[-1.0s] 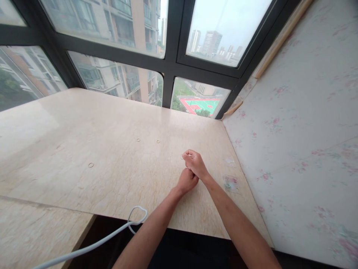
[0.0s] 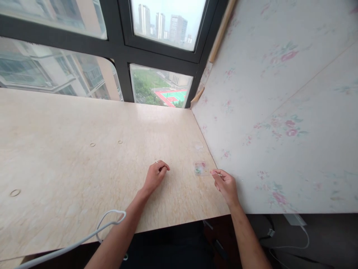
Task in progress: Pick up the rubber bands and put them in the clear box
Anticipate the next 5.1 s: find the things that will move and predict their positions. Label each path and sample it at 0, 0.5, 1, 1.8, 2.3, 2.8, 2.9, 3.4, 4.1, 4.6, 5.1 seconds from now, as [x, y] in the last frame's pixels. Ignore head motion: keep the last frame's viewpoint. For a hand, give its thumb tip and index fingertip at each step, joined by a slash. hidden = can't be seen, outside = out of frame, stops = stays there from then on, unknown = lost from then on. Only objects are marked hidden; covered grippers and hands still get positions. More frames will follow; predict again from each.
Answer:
small tan rubber band: [120, 142] [120, 142] [120, 142] [124, 147] [127, 150] [170, 153] [183, 156] [207, 166] hidden hidden hidden
left hand: [163, 169]/[169, 171] [163, 168]/[168, 171] [162, 169]/[167, 171] [119, 144]/[120, 146] [129, 152]/[128, 152] [172, 152]/[169, 149] [186, 155]/[183, 154] [209, 165]/[211, 166] [163, 180]/[164, 184] [150, 194]/[156, 196] [147, 194]/[149, 200]
right hand: [212, 172]/[210, 174] [211, 169]/[209, 170] [204, 185]/[202, 185] [204, 188]/[206, 199] [203, 190]/[203, 198] [206, 187]/[205, 197] [206, 186]/[205, 196] [208, 186]/[206, 196] [208, 184]/[206, 195] [114, 155]/[109, 159] [88, 148]/[92, 144]

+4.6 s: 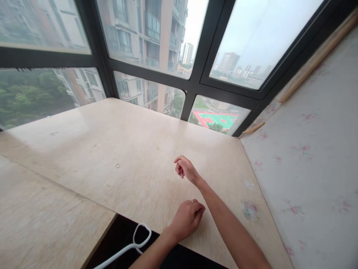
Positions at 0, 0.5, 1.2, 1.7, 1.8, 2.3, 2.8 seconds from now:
small tan rubber band: [158, 148] [158, 148] [174, 161] [217, 193] [232, 209] [263, 230] hidden
left hand: [202, 209]/[206, 214] [199, 208]/[200, 215] [199, 199]/[202, 203] [200, 197]/[200, 197] [200, 197]/[199, 197] stops
right hand: [179, 162]/[175, 163] [156, 149]/[158, 146] [171, 161]/[174, 161] [219, 191]/[217, 191] [233, 206]/[232, 209] [265, 230]/[259, 230] [273, 223]/[272, 224]

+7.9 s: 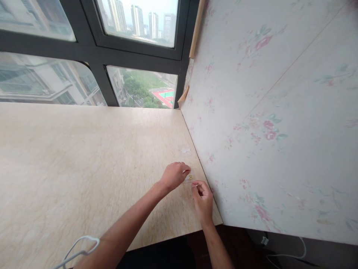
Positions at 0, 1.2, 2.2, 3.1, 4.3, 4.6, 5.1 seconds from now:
clear lid with white label: [185, 150] [185, 150] [183, 149] [168, 175] [165, 186] [174, 183] [184, 176]
left hand: [188, 170]/[190, 173] [166, 173]/[170, 173] [159, 171]/[164, 171] [169, 190]/[159, 164] [165, 185]/[163, 169] [169, 191]/[166, 168] [180, 186]/[176, 166]
right hand: [193, 185]/[193, 185] [198, 185]/[197, 186] [174, 150]/[180, 143] [174, 162]/[161, 171] [167, 201]/[171, 172] [175, 195]/[176, 171] [188, 184]/[189, 167]

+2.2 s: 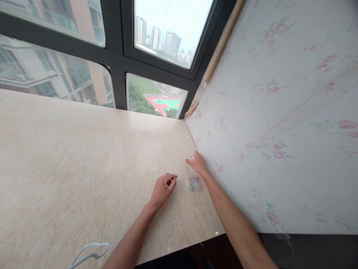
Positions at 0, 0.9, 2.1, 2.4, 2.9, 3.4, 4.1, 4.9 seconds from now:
clear lid with white label: [191, 159] [185, 182] [182, 193] [191, 191] [197, 185] stops
left hand: [175, 179]/[179, 179] [188, 198]/[181, 172] [182, 192]/[181, 177] [187, 199]/[185, 176] [196, 194]/[193, 175] stops
right hand: [186, 159]/[190, 153] [194, 171]/[182, 179] [190, 207]/[191, 180] [195, 201]/[196, 179] [204, 192]/[203, 176] [204, 190]/[203, 177] stops

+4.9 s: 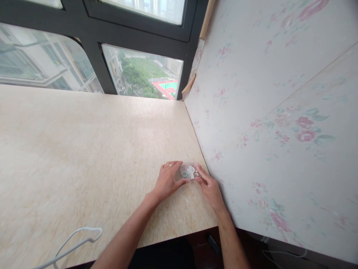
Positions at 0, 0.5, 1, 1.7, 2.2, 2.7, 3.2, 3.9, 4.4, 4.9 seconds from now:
left hand: [188, 180]/[184, 163] [189, 180]/[185, 163] [187, 180]/[184, 164] [187, 181]/[183, 163] [187, 184]/[181, 162] [168, 187]/[167, 176] [141, 211]/[148, 200] [140, 212]/[146, 201] [142, 209]/[147, 199] [142, 208]/[147, 198]
right hand: [196, 177]/[196, 165] [197, 176]/[195, 165] [197, 177]/[194, 166] [197, 176]/[192, 166] [195, 181]/[197, 167] [191, 190]/[189, 177] [145, 202]/[143, 199] [144, 203]/[144, 203] [148, 201]/[145, 206] [148, 201]/[145, 206]

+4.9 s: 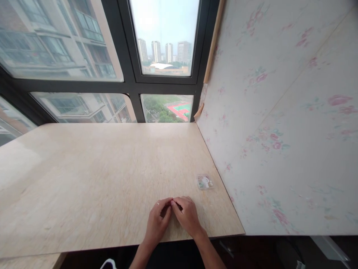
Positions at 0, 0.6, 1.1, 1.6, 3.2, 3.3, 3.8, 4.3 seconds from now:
clear plastic box: [204, 182] [204, 182] [204, 182] [205, 183] [133, 190] stops
clear lid with white label: [205, 181] [205, 181] [205, 181] [205, 181] [132, 189] stops
left hand: [170, 206]/[173, 200] [170, 206]/[173, 200] [170, 206]/[173, 200] [170, 207]/[173, 201] [128, 193]/[128, 183] stops
right hand: [173, 201]/[171, 206] [173, 200]/[171, 206] [175, 200]/[172, 205] [208, 188]/[206, 169] [130, 193]/[127, 190] [133, 193]/[130, 188] [133, 196]/[128, 188] [134, 195]/[126, 187]

